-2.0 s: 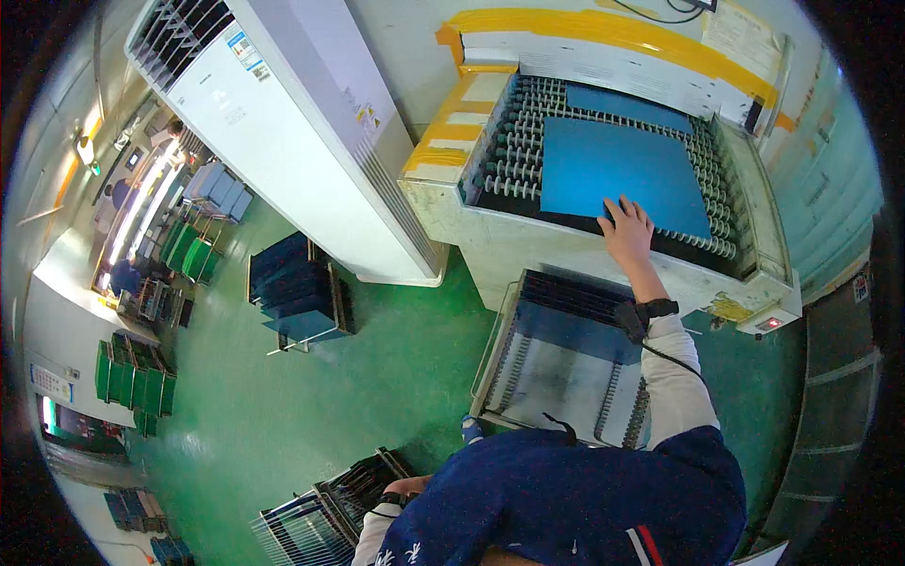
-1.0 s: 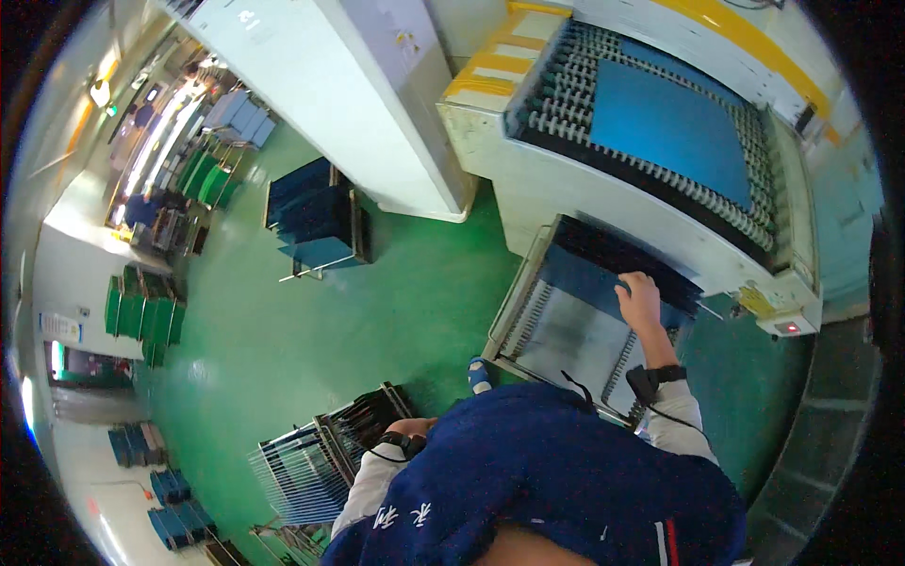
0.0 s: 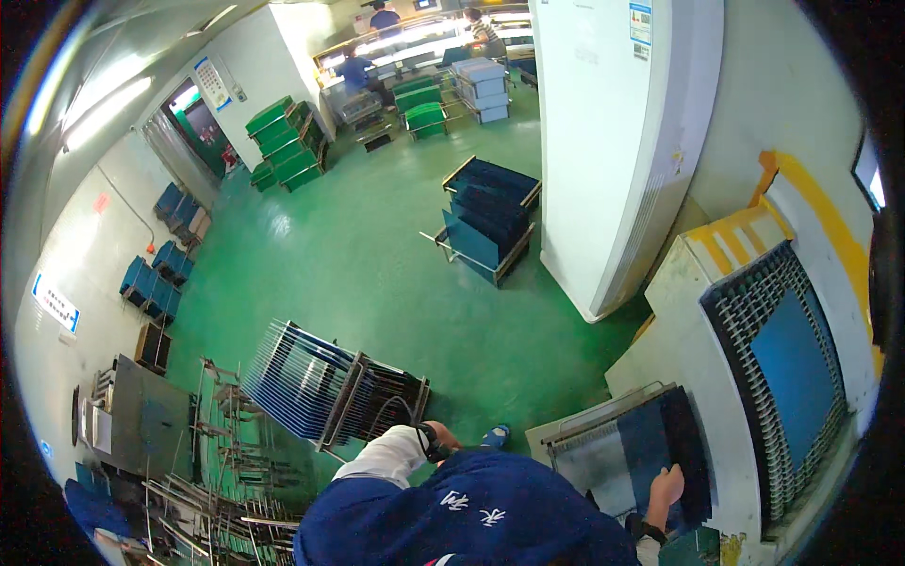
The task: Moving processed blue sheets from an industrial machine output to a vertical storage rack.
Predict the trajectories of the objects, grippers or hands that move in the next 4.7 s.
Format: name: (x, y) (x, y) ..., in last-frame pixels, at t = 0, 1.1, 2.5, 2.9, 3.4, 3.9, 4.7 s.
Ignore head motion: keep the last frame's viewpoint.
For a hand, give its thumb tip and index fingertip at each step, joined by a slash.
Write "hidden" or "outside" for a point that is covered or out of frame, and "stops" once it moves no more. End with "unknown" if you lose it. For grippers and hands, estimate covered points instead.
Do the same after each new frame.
left hand: (452, 453)/(458, 450) (430, 464)/(441, 460) (436, 465)/(446, 458) stops

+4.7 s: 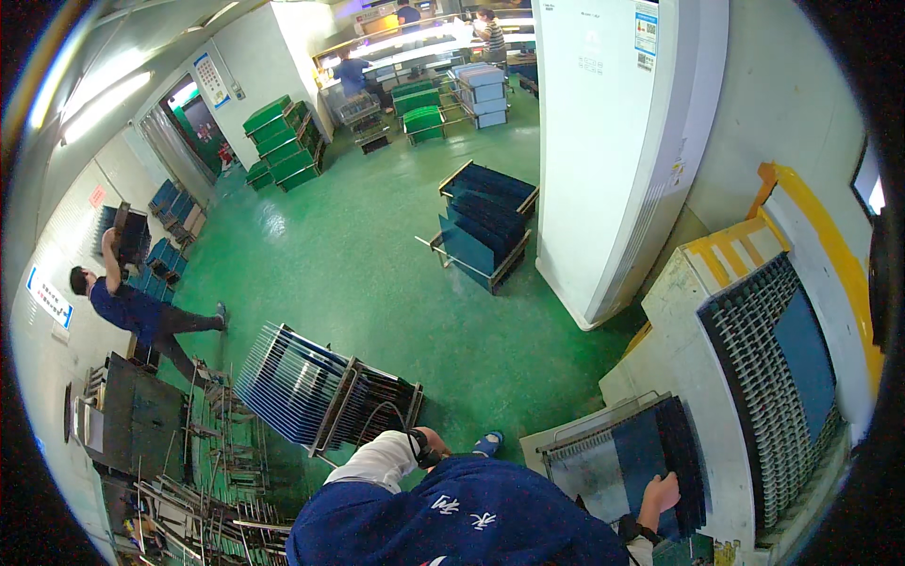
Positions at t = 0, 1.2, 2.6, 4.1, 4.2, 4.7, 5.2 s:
blue sheet: (641, 461) (641, 461) (641, 461) (645, 467) (647, 458) (692, 469) (758, 424)
left hand: (440, 463)/(446, 462) (436, 464)/(449, 457) (435, 465)/(448, 459) (437, 462)/(446, 458) (437, 468)/(450, 463) (438, 450)/(447, 455) (436, 435)/(449, 444)
right hand: (660, 480)/(670, 478) (658, 479)/(670, 475) (659, 479)/(670, 476) (655, 480)/(666, 480) (655, 471)/(662, 474) (692, 483)/(700, 489) (751, 484)/(751, 478)

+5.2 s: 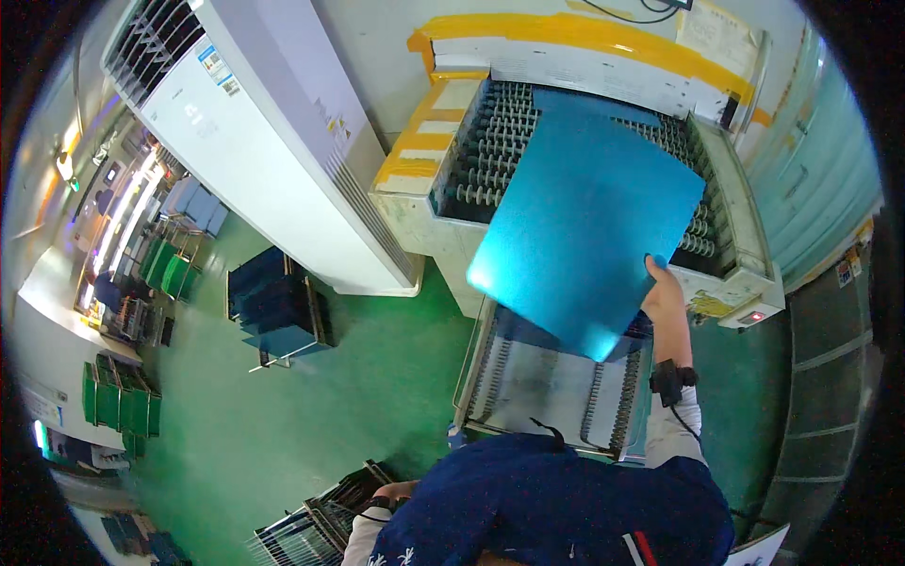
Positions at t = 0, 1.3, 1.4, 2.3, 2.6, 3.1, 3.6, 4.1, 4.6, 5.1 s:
blue sheet: (587, 226) (599, 161) (591, 159) (586, 139) stops
left hand: (403, 487)/(417, 482) (435, 501)/(440, 492) (432, 504)/(438, 496) (432, 501)/(437, 486) (429, 502)/(433, 490) (429, 501)/(431, 489) (436, 511)/(438, 489) (430, 493)/(427, 487) (440, 487)/(440, 484) (432, 509)/(437, 495)
right hand: (648, 259)/(644, 253) (597, 212)/(603, 195) (593, 208)/(598, 191) (565, 332)/(566, 316) (564, 352)/(564, 330) (568, 342)/(566, 317) (568, 333)/(566, 313) (567, 317)/(572, 305) (571, 318)/(576, 306) (558, 324)/(563, 318)

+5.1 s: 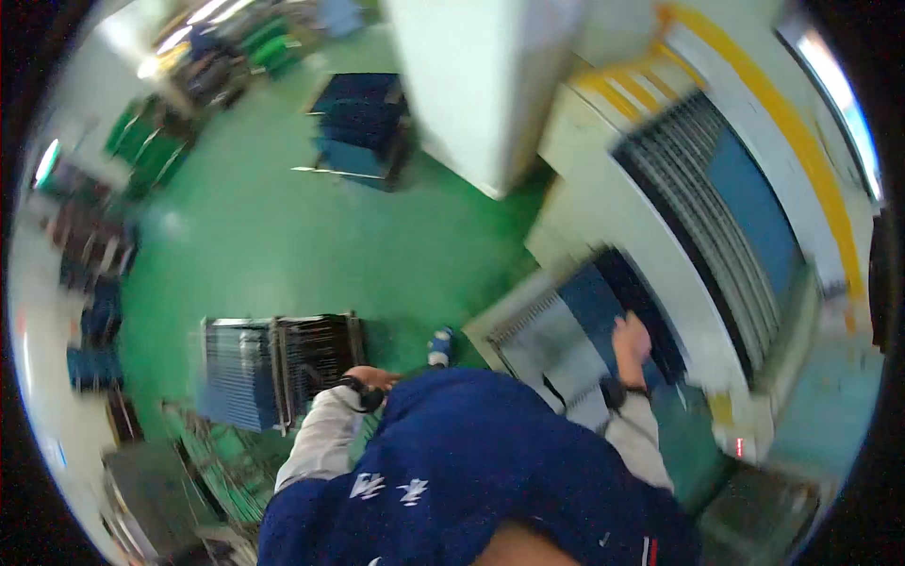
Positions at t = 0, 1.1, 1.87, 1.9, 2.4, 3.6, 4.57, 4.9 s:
blue sheet: (601, 318) (666, 318) (739, 284) (739, 282) (755, 264) stops
left hand: (393, 394)/(406, 383) (398, 388)/(407, 382) (405, 376)/(408, 376) (403, 374)/(406, 376) (399, 384)/(409, 377) (398, 387)/(408, 381) (404, 381)/(407, 369) (409, 380)/(408, 374)
right hand: (621, 323)/(628, 321) (688, 348)/(700, 345) (723, 350)/(716, 345) (721, 347)/(714, 343) (714, 316)/(700, 322) (628, 340)/(639, 336) (635, 336)/(648, 329) (637, 336)/(648, 330)

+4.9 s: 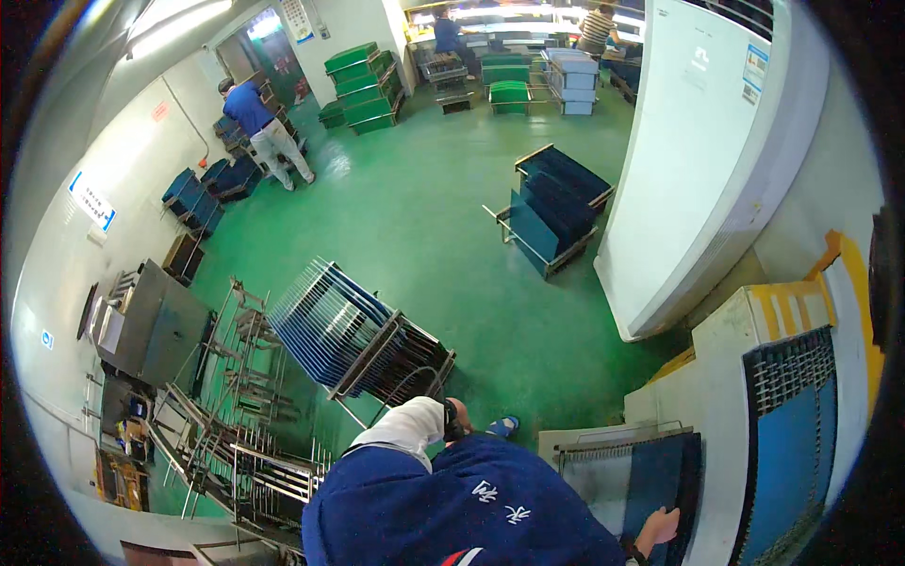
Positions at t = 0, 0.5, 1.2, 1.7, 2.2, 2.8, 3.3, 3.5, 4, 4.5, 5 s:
left hand: (463, 438)/(464, 433) (466, 432)/(467, 430) (471, 427)/(462, 419) (464, 437)/(470, 435) (466, 434)/(466, 431) (463, 432)/(451, 433) (462, 436)/(456, 435) (468, 428)/(460, 423) (464, 431)/(461, 424) (461, 440)/(472, 434) (446, 446)/(469, 439)

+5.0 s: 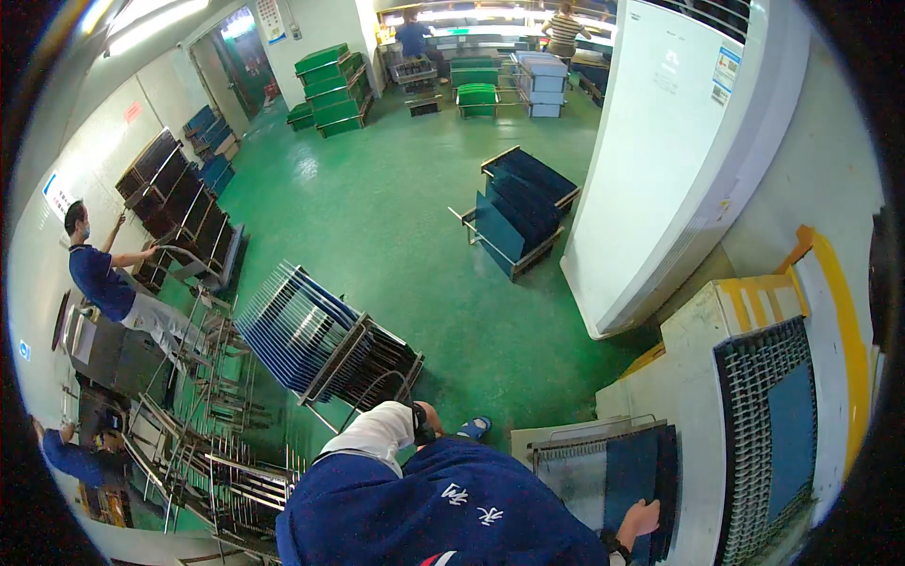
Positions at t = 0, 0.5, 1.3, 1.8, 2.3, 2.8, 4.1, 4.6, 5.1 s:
left hand: (420, 448)/(442, 441) (423, 443)/(439, 431) (426, 442)/(439, 438) (427, 445)/(446, 442) (421, 444)/(440, 431) (427, 445)/(443, 436) (429, 442)/(439, 434) (424, 449)/(443, 440) (441, 437)/(439, 434)
right hand: (643, 504)/(655, 505) (644, 504)/(654, 506) (642, 505)/(653, 506) (644, 504)/(654, 506) (643, 503)/(655, 504) (644, 505)/(653, 507) (644, 504)/(654, 505) (643, 505)/(654, 506) (663, 506)/(676, 506)

